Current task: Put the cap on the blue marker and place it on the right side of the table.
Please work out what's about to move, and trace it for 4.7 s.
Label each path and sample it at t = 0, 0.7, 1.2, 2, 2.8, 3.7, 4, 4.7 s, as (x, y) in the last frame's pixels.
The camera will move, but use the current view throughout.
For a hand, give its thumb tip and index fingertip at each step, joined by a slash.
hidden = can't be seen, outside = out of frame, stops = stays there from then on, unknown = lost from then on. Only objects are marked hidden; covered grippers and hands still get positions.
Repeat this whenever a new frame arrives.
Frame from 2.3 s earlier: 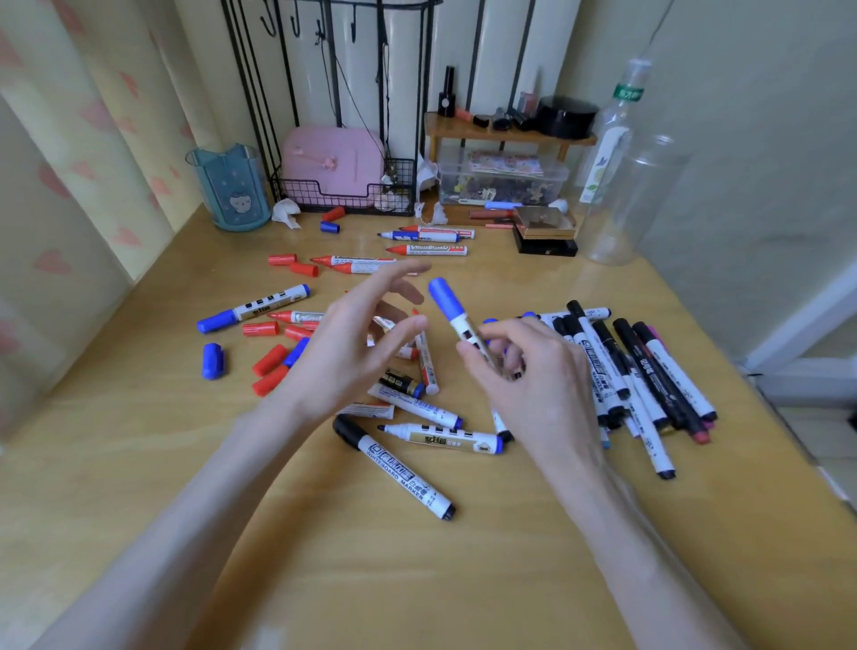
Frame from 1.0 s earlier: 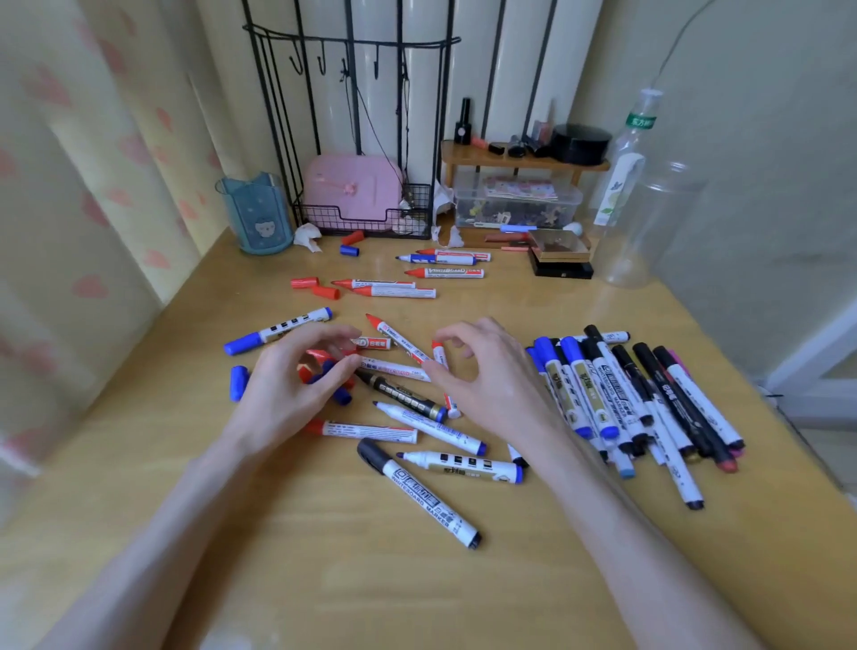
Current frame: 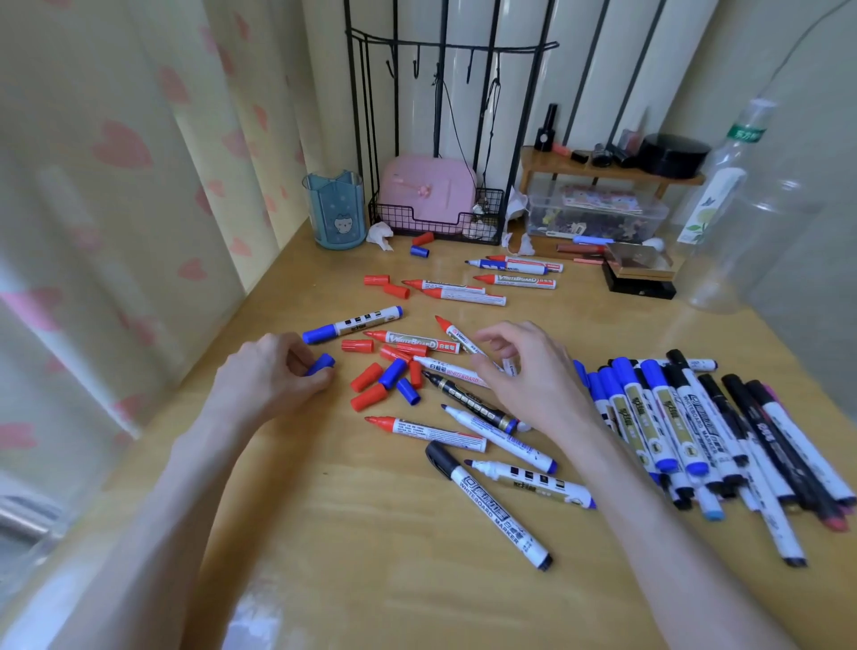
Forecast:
white marker with blue cap and black squares: (354, 324) (352, 327) (338, 300) (503, 385) (506, 393) (692, 396) (692, 393) (705, 425)
large blue cap: (320, 365) (329, 385) stops
left hand: (329, 369)/(310, 368) (322, 341)/(319, 331) (312, 308)/(313, 307) (453, 382)/(459, 373) (459, 379)/(465, 374) (577, 395)/(575, 370) (533, 384)/(541, 365) (344, 362)/(345, 346)
right hand: (475, 354)/(474, 337) (375, 316)/(366, 302) (351, 301)/(348, 294) (519, 394)/(503, 362) (523, 397)/(508, 363) (656, 379)/(674, 407) (660, 373)/(681, 374) (529, 453)/(542, 452)

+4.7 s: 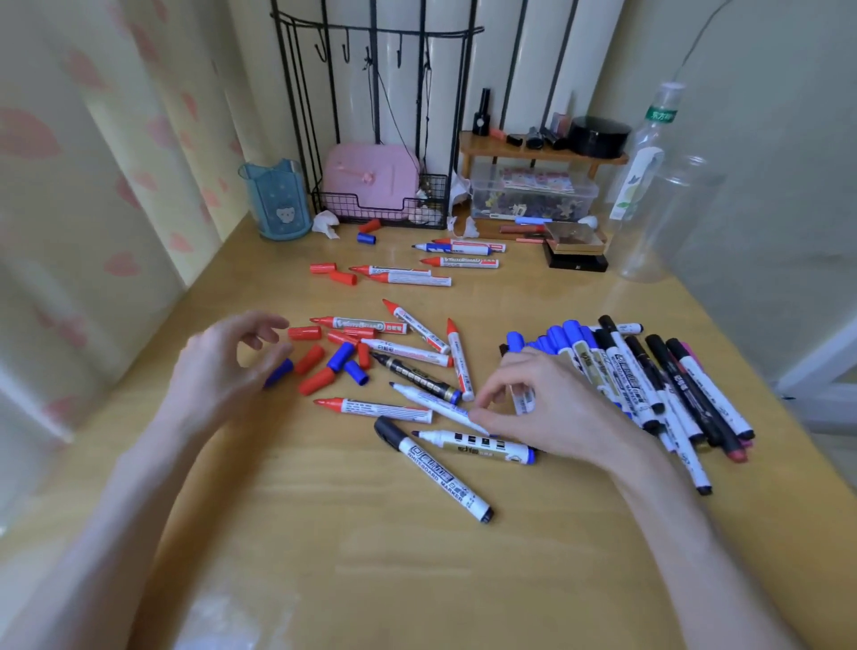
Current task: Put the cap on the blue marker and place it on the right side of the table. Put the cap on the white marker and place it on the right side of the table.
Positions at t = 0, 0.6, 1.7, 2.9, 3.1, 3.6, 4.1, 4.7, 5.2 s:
white marker with blue end and gold label: (475, 445) (457, 368) (439, 383) (542, 345) (541, 362) (532, 354) (521, 342) stops
large blue cap: (277, 373) (345, 346) (398, 384) (535, 313) (535, 334) (520, 338) stops
slim white marker with blue end: (439, 407) (439, 407) (439, 407) (439, 407) (439, 407) (439, 407) (440, 409) (441, 368) (428, 375)
slim blue cap: (356, 373) (356, 373) (356, 373) (356, 373) (356, 373) (356, 373) (353, 372) (365, 355) (383, 370)
left hand: (288, 349)/(287, 332) (343, 350)/(347, 352) (408, 389)/(415, 373) (421, 379)/(420, 332) (415, 377)/(424, 340) (364, 341)/(374, 321) (340, 374)/(358, 359) (359, 358)/(361, 353) (380, 370)/(386, 361)
right hand: (468, 417)/(480, 415) (461, 388)/(472, 380) (456, 387)/(444, 367) (528, 343)/(541, 326) (524, 354)/(541, 338) (506, 368)/(512, 352) (443, 418)/(460, 406) (463, 376)/(471, 370) (457, 381)/(464, 372)

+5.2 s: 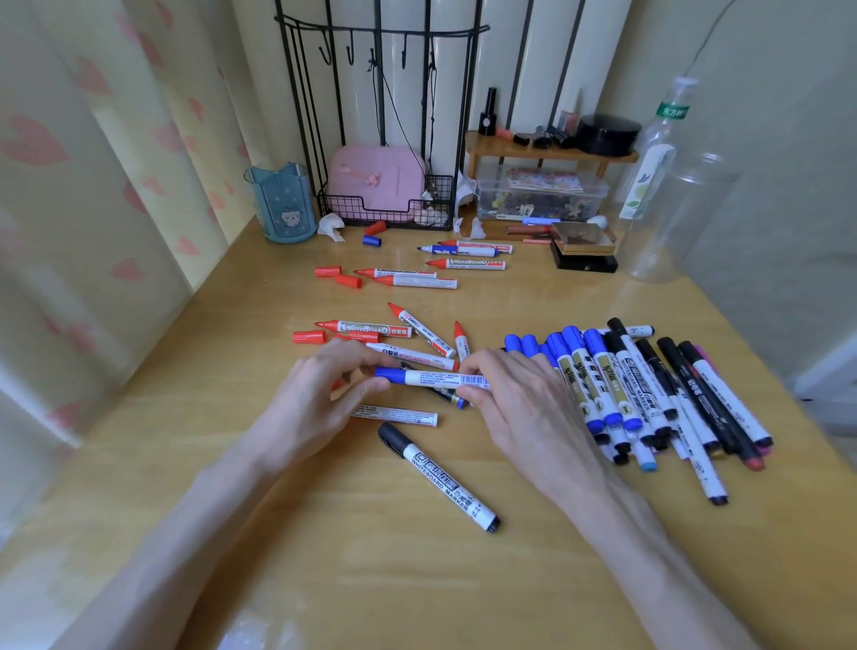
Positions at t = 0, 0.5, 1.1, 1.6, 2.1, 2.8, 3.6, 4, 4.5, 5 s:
slim white marker with blue end: (435, 379) (434, 377) (440, 376) (449, 380) (446, 379) (426, 391) (494, 392) (527, 380) (565, 359) (563, 371)
slim blue cap: (388, 375) (397, 375) (399, 373) (412, 379) (412, 378) (405, 377) (481, 341) (529, 327) (557, 330) (551, 336)
left hand: (385, 376)/(392, 366) (392, 369)/(400, 366) (392, 369)/(402, 364) (409, 375)/(397, 382) (409, 374)/(400, 387) (406, 384)/(412, 373) (387, 359)/(401, 345) (373, 359)/(391, 343) (371, 359)/(391, 346) (359, 353)/(377, 342)
right hand: (464, 387)/(470, 378) (470, 377)/(465, 363) (468, 381)/(456, 365) (468, 378)/(460, 366) (481, 379)/(462, 362) (438, 400)/(447, 396) (480, 378)/(500, 386) (520, 354)/(526, 357) (560, 352)/(567, 361) (479, 366)/(485, 351)

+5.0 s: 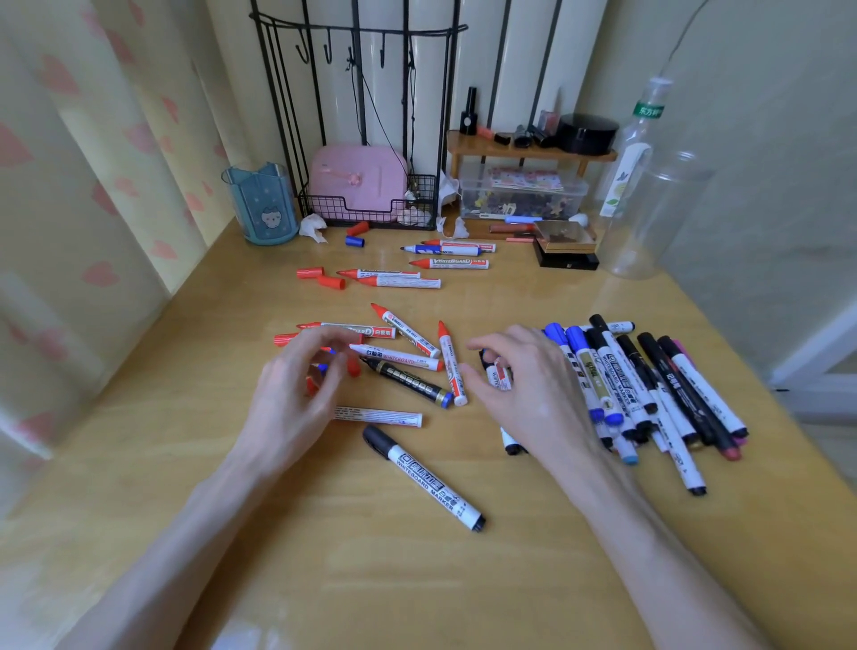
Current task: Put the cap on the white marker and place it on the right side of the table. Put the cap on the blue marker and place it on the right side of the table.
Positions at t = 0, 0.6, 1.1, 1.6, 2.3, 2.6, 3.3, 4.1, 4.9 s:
marker with blue and white label: (442, 249) (442, 249) (442, 249) (442, 249) (442, 249) (442, 249) (419, 246) (423, 249) (454, 365)
short blue cap: (355, 241) (355, 241) (355, 241) (355, 241) (355, 241) (355, 241) (354, 237) (335, 236) (358, 370)
left hand: (341, 355)/(359, 344) (325, 366)/(321, 364) (312, 363)/(319, 358) (311, 363)/(318, 357) (332, 361)/(316, 353) (341, 342)/(326, 340) (337, 242)/(355, 227) (336, 245)/(337, 236) (366, 379)/(359, 373)
right hand: (462, 366)/(468, 350) (420, 390)/(423, 373) (427, 395)/(436, 373) (427, 395)/(438, 377) (426, 379)/(437, 368) (428, 309)/(435, 288) (433, 251)/(432, 250) (426, 255)/(431, 244) (454, 371)/(449, 357)

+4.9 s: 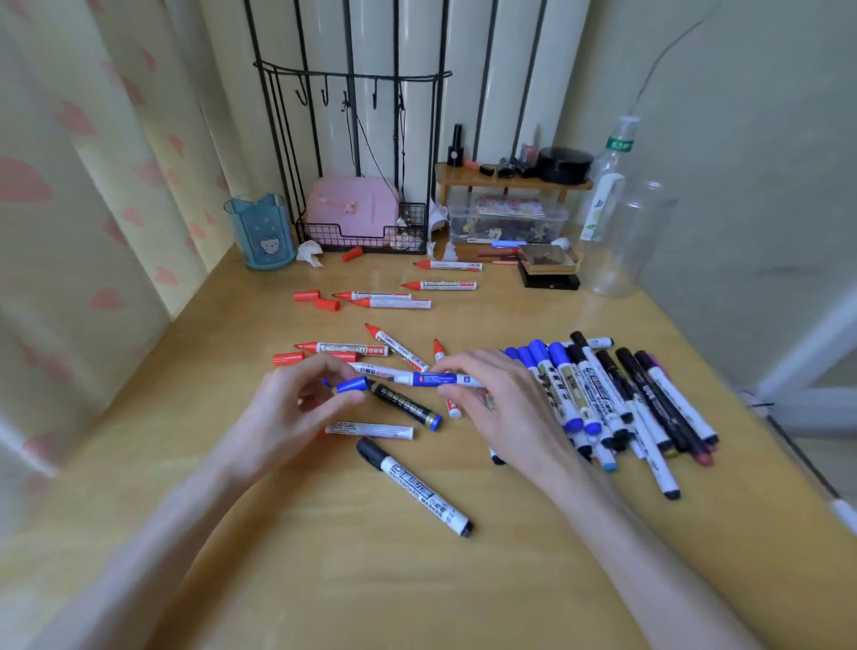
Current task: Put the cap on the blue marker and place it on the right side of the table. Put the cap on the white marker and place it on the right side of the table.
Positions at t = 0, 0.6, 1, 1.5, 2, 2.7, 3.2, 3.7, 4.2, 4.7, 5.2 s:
marker with blue and white label: (442, 379) (415, 405) (404, 407) (407, 409) (513, 369) (524, 379) (532, 386) stops
short blue cap: (352, 386) (369, 407) (374, 407) (376, 408) (495, 339) (509, 346) (519, 351) stops
black and gold marker with blue end: (404, 403) (404, 403) (404, 403) (404, 403) (404, 403) (404, 403) (382, 393) (409, 369) (410, 393) (411, 402) (432, 407)
ribbed blue cap: (323, 381) (323, 381) (323, 381) (323, 381) (323, 381) (323, 381) (328, 378) (341, 371) (364, 395) (370, 400) (397, 407)
red cap: (289, 385) (289, 385) (289, 385) (289, 385) (289, 385) hidden hidden hidden (256, 376) (221, 372) (221, 372)
red cap: (308, 410) (308, 410) (308, 410) (308, 410) (308, 410) (308, 410) (296, 407) (279, 402) (254, 396) (233, 387) (233, 387)
left hand: (360, 394)/(353, 389) (333, 428)/(337, 414) (377, 406)/(379, 403) (378, 408)/(386, 401) (387, 398)/(393, 363) (358, 378)/(365, 361) (324, 376)/(312, 375) (344, 379)/(343, 372) (371, 407)/(365, 392) (371, 406)/(380, 398) (405, 417)/(408, 395)
right hand: (442, 386)/(437, 372) (427, 409)/(423, 392) (430, 412)/(421, 395) (428, 414)/(421, 399) (505, 371)/(515, 357) (486, 375)/(488, 363) (390, 394)/(403, 397) (435, 380)/(436, 368) (436, 397)/(423, 379) (442, 408)/(426, 381) (437, 394)/(425, 375)

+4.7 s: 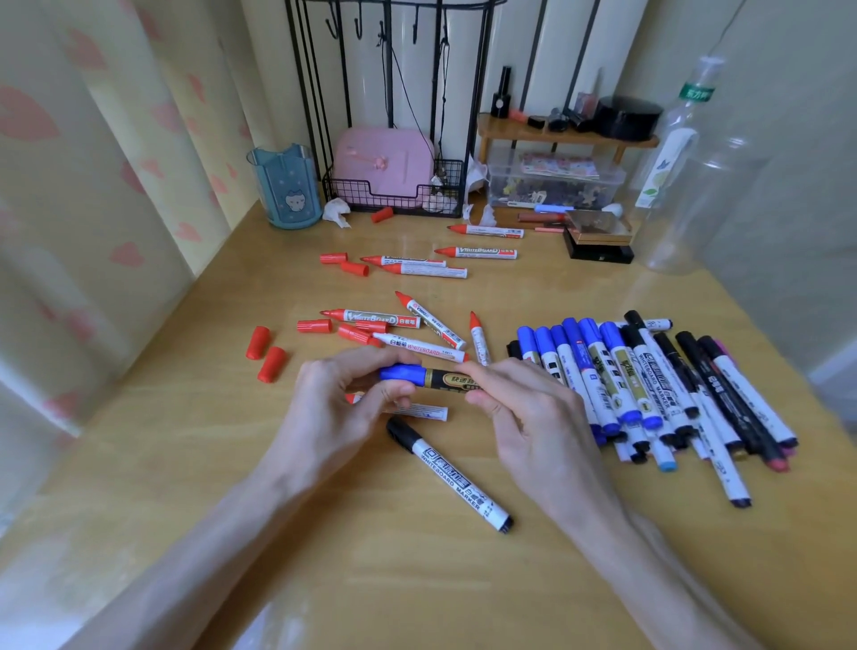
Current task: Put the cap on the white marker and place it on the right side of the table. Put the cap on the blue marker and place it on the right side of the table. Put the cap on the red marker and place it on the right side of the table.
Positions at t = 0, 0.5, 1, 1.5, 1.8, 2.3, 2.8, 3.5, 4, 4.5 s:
black and gold marker with blue end: (449, 381) (473, 389) (597, 356) (601, 361) (616, 360) (617, 360) (589, 383) stops
ribbed blue cap: (402, 375) (434, 386) (565, 323) (573, 329) (591, 330) (593, 333) (572, 339) stops
red cap: (258, 343) (258, 343) (207, 349) (299, 337) (315, 338) (331, 342) (331, 342) (331, 342) (331, 342) hidden
red cap: (273, 365) (273, 365) (219, 359) (270, 360) (304, 362) (318, 366) (318, 366) (317, 365) (317, 365) (318, 346)
white marker with red tip: (407, 409) (407, 409) (407, 409) (407, 409) (407, 409) (407, 409) (407, 409) (407, 409) (353, 409) (435, 353)
left hand: (404, 382)/(414, 374) (443, 398)/(447, 374) (243, 357)/(217, 318) (332, 369)/(312, 322) (348, 365)/(341, 319) (357, 357)/(356, 319) (322, 336)/(327, 313) (330, 351)/(341, 334) (323, 374)/(296, 381) (328, 351)/(320, 349)
right hand: (485, 390)/(467, 360) (480, 374)/(468, 353) (579, 340)/(587, 337) (585, 342)/(594, 344) (599, 338)/(616, 333) (603, 338)/(606, 326) (481, 389)/(487, 357) (466, 369)/(484, 361) (373, 397)/(380, 394) (457, 357)/(461, 362)

